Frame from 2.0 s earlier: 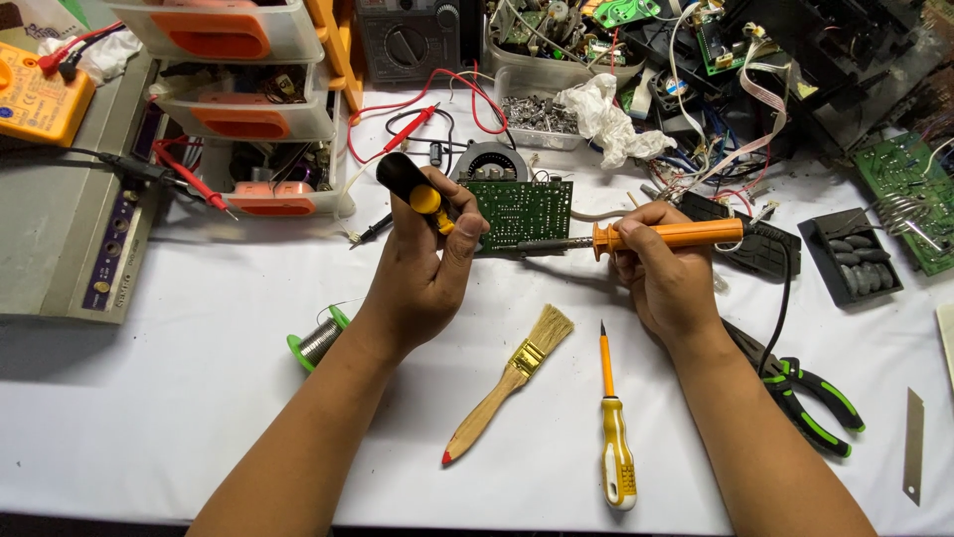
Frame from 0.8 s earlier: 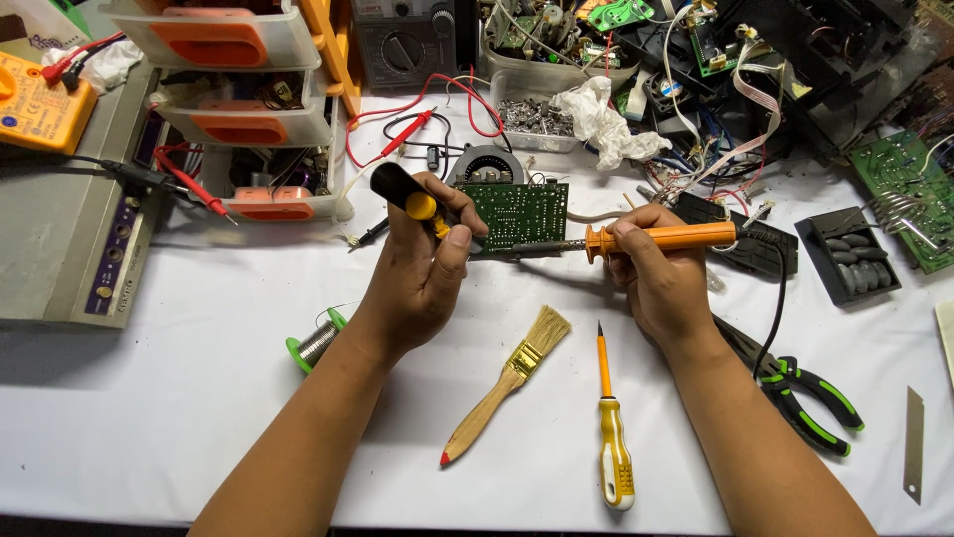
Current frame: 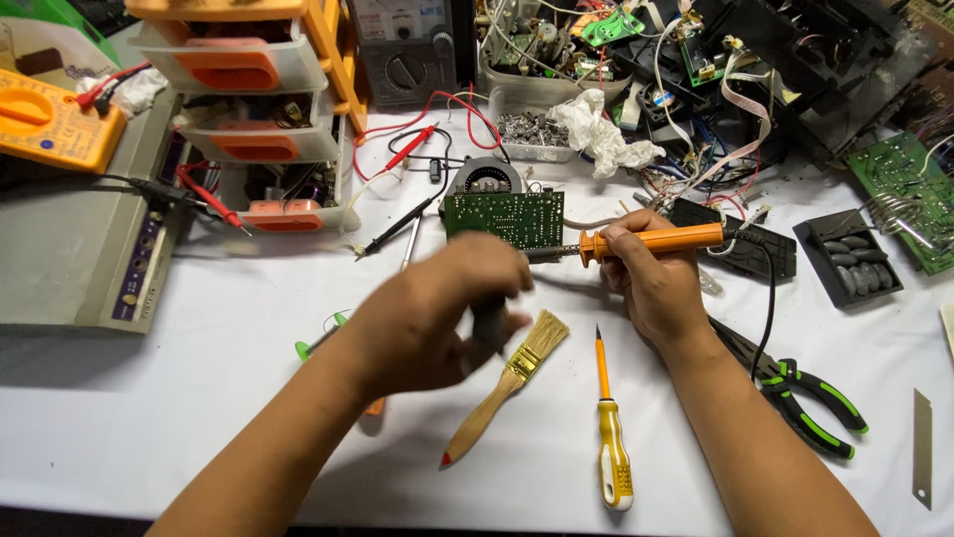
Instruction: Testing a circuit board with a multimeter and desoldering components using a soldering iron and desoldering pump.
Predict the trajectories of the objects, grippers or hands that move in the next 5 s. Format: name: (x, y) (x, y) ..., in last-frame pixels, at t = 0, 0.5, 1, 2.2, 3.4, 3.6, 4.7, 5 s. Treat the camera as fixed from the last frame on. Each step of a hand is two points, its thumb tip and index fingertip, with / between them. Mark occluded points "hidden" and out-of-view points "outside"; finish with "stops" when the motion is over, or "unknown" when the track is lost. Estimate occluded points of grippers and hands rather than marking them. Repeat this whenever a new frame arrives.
black and yellow desoldering pump: (489, 321) (506, 375) (507, 368) (381, 306) outside (509, 5) (482, 20) (482, 29)
orange soldering iron: (614, 245) (614, 246) (614, 247) (654, 236) (645, 243) stops
left hand: (531, 318)/(525, 293) (521, 379)/(523, 374) (522, 369)/(523, 364) (455, 294)/(411, 263) outside/(530, 6) outside/(524, 4) (470, 1)/(499, 13) (469, 14)/(497, 21)
right hand: (612, 229)/(606, 237) (612, 231)/(606, 238) (612, 232)/(606, 240) (659, 215)/(646, 222) (645, 231)/(642, 242) (644, 229)/(641, 240) (642, 226)/(627, 232) (642, 225)/(627, 232)

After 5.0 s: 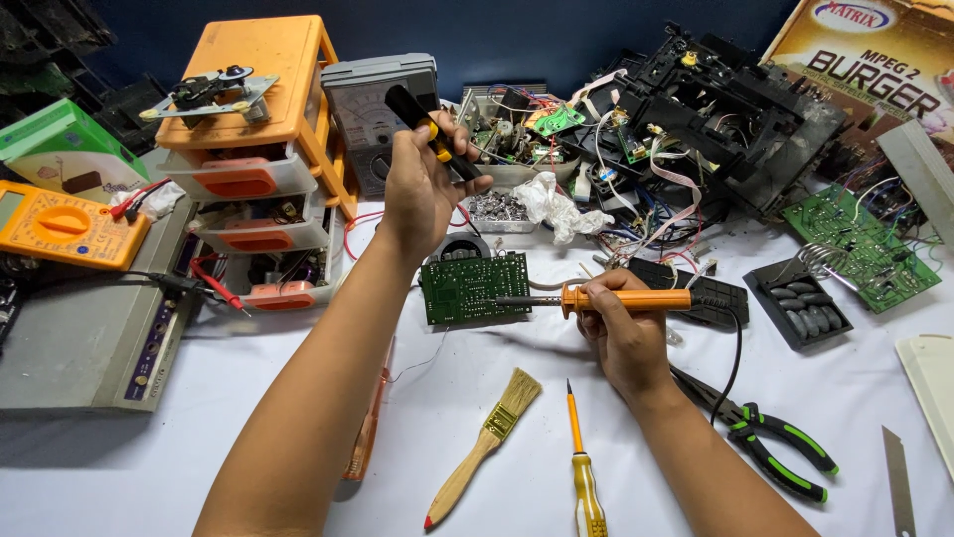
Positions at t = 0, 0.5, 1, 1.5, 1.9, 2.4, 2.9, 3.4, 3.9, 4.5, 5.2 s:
black and yellow desoldering pump: (435, 137) (403, 190) (354, 245) (341, 252) (345, 267) (362, 288) (375, 312) (384, 319) (373, 303) (402, 293) (396, 286)
left hand: (424, 128)/(448, 130) (373, 172)/(403, 176) (318, 235)/(343, 242) (302, 251)/(331, 247) (312, 270)/(341, 252) (338, 275)/(382, 260) (344, 260)/(383, 272) (352, 259)/(383, 266) (336, 260)/(364, 258) (431, 312)/(413, 274) (429, 296)/(420, 279)

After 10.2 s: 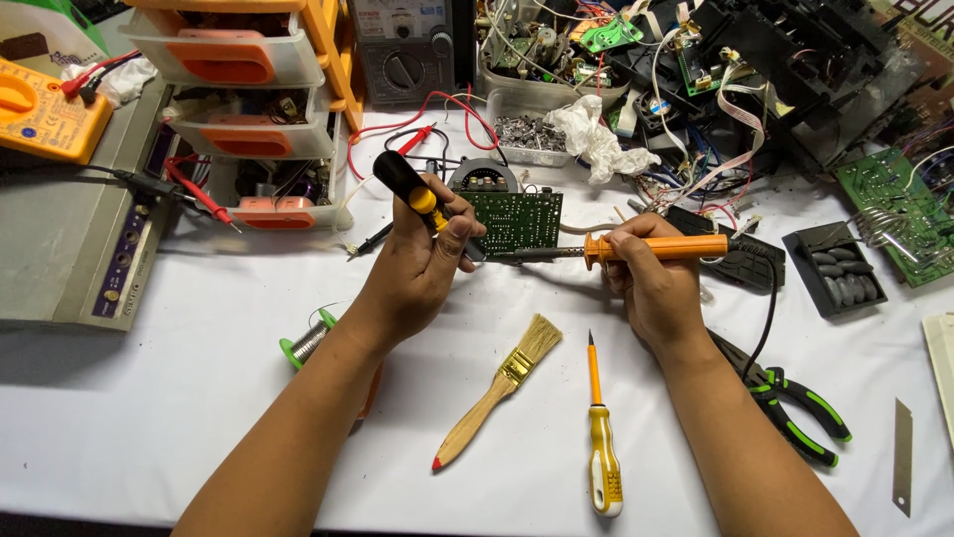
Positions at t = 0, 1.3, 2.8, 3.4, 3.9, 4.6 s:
black and yellow desoldering pump: (428, 206) (533, 398) (523, 362) (523, 363) (521, 381) (404, 159)
left hand: (460, 218)/(456, 199) (526, 381)/(528, 391) (524, 367)/(534, 361) (521, 362)/(531, 362) (530, 378)/(535, 371) (255, 125)/(409, 166)

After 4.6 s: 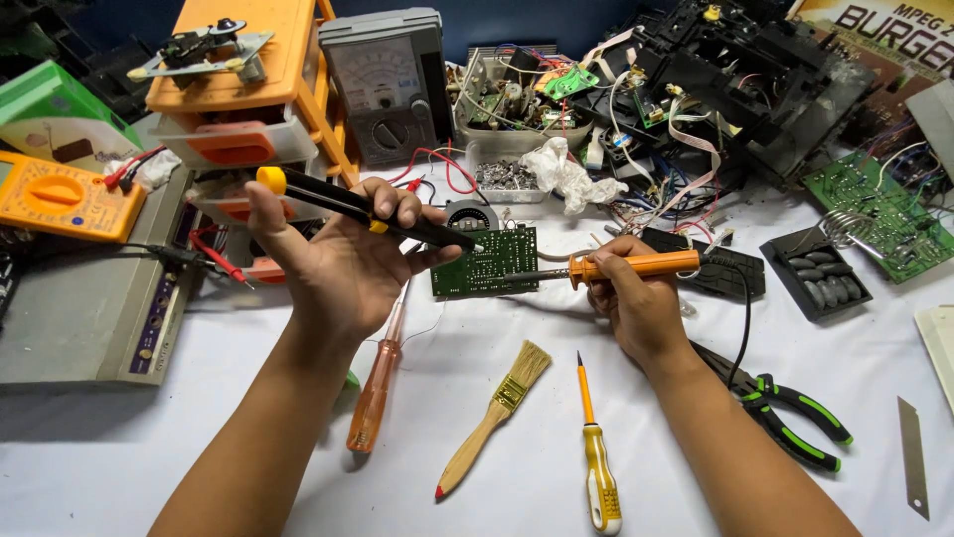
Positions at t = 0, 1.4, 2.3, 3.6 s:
black and yellow desoldering pump: (373, 213) (396, 281) (408, 289) (406, 289)
left hand: (248, 201)/(379, 219) (266, 244)/(348, 274) (280, 264)/(355, 291) (312, 284)/(360, 294)

